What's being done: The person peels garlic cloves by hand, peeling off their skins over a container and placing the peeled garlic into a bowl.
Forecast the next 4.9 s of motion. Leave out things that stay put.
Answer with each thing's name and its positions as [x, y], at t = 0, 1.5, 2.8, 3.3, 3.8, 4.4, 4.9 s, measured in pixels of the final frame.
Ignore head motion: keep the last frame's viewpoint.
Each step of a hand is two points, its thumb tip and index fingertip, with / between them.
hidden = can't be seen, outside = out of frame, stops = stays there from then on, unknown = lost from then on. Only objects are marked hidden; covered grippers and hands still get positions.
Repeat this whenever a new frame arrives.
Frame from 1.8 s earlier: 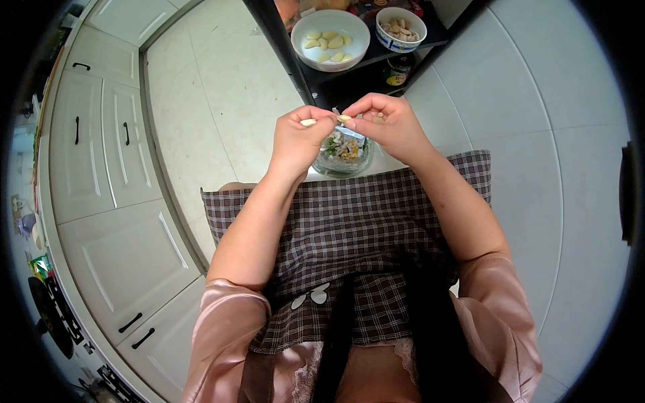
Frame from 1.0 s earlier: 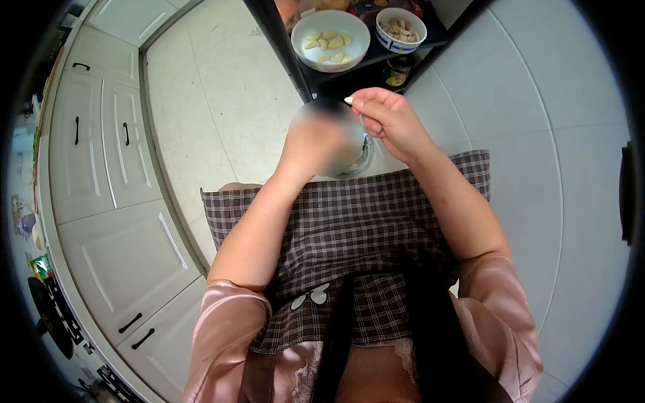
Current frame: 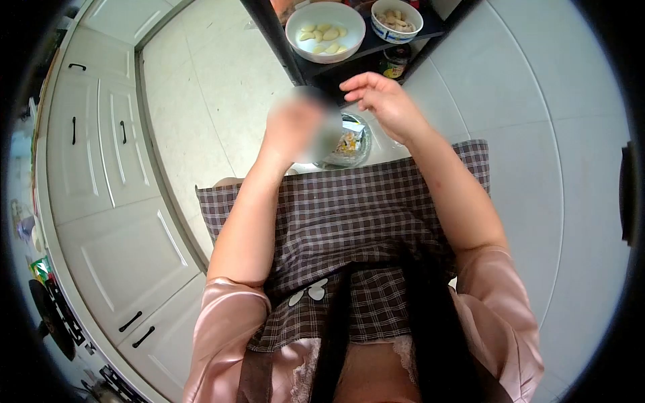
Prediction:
left hand: [321, 111]/[319, 113] [339, 107]/[337, 110] [338, 108]/[338, 109] [332, 113]/[337, 113] [333, 108]/[338, 110] [332, 107]/[331, 106] [327, 108]/[328, 107]
right hand: [359, 94]/[346, 85] [289, 304]/[296, 305] [346, 112]/[347, 103] [350, 115]/[348, 104] [349, 101]/[347, 96] [344, 108]/[337, 101] [341, 113]/[336, 106]

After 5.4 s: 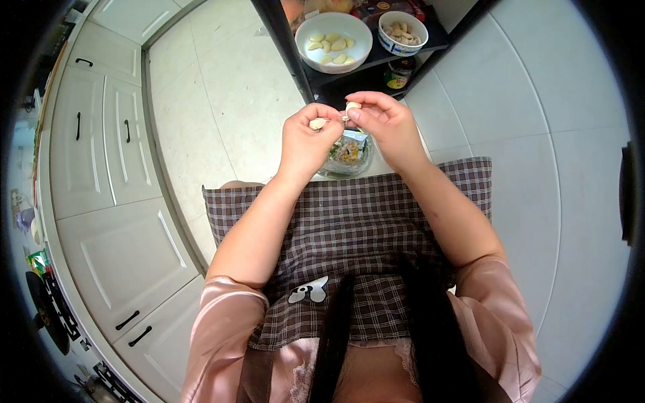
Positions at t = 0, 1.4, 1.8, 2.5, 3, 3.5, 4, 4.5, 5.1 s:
garlic clove with papery skin: [353, 107] [348, 125] [350, 114] [351, 116] [349, 121] [353, 107] [352, 109] [350, 115] [350, 120]
right hand: [351, 116]/[350, 100] [348, 125]/[351, 116] [352, 124]/[353, 111] [353, 123]/[354, 109] [352, 125]/[351, 116] [354, 116]/[352, 101] [354, 116]/[356, 103] [351, 122]/[353, 111] [348, 129]/[349, 118]

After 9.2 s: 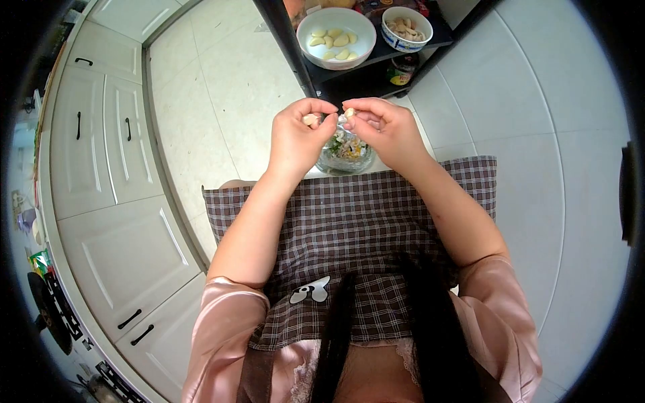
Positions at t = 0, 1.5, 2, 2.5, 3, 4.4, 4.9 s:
garlic clove with papery skin: [350, 113] [357, 110] [351, 113] [348, 114] [349, 112] [316, 55] [316, 55]
unpeeled garlic clove: [310, 119] [310, 119] [317, 123] [311, 119] [312, 120] [342, 111] [351, 107]
left hand: [336, 117]/[334, 114] [333, 110]/[331, 111] [345, 116]/[342, 116] [336, 108]/[336, 114] [338, 105]/[338, 110] [348, 120]/[333, 87] [347, 115]/[348, 101]
right hand: [352, 121]/[346, 107] [363, 112]/[357, 101] [353, 120]/[354, 104] [350, 121]/[350, 109] [355, 118]/[353, 102] [349, 110]/[342, 106] [360, 100]/[353, 96]

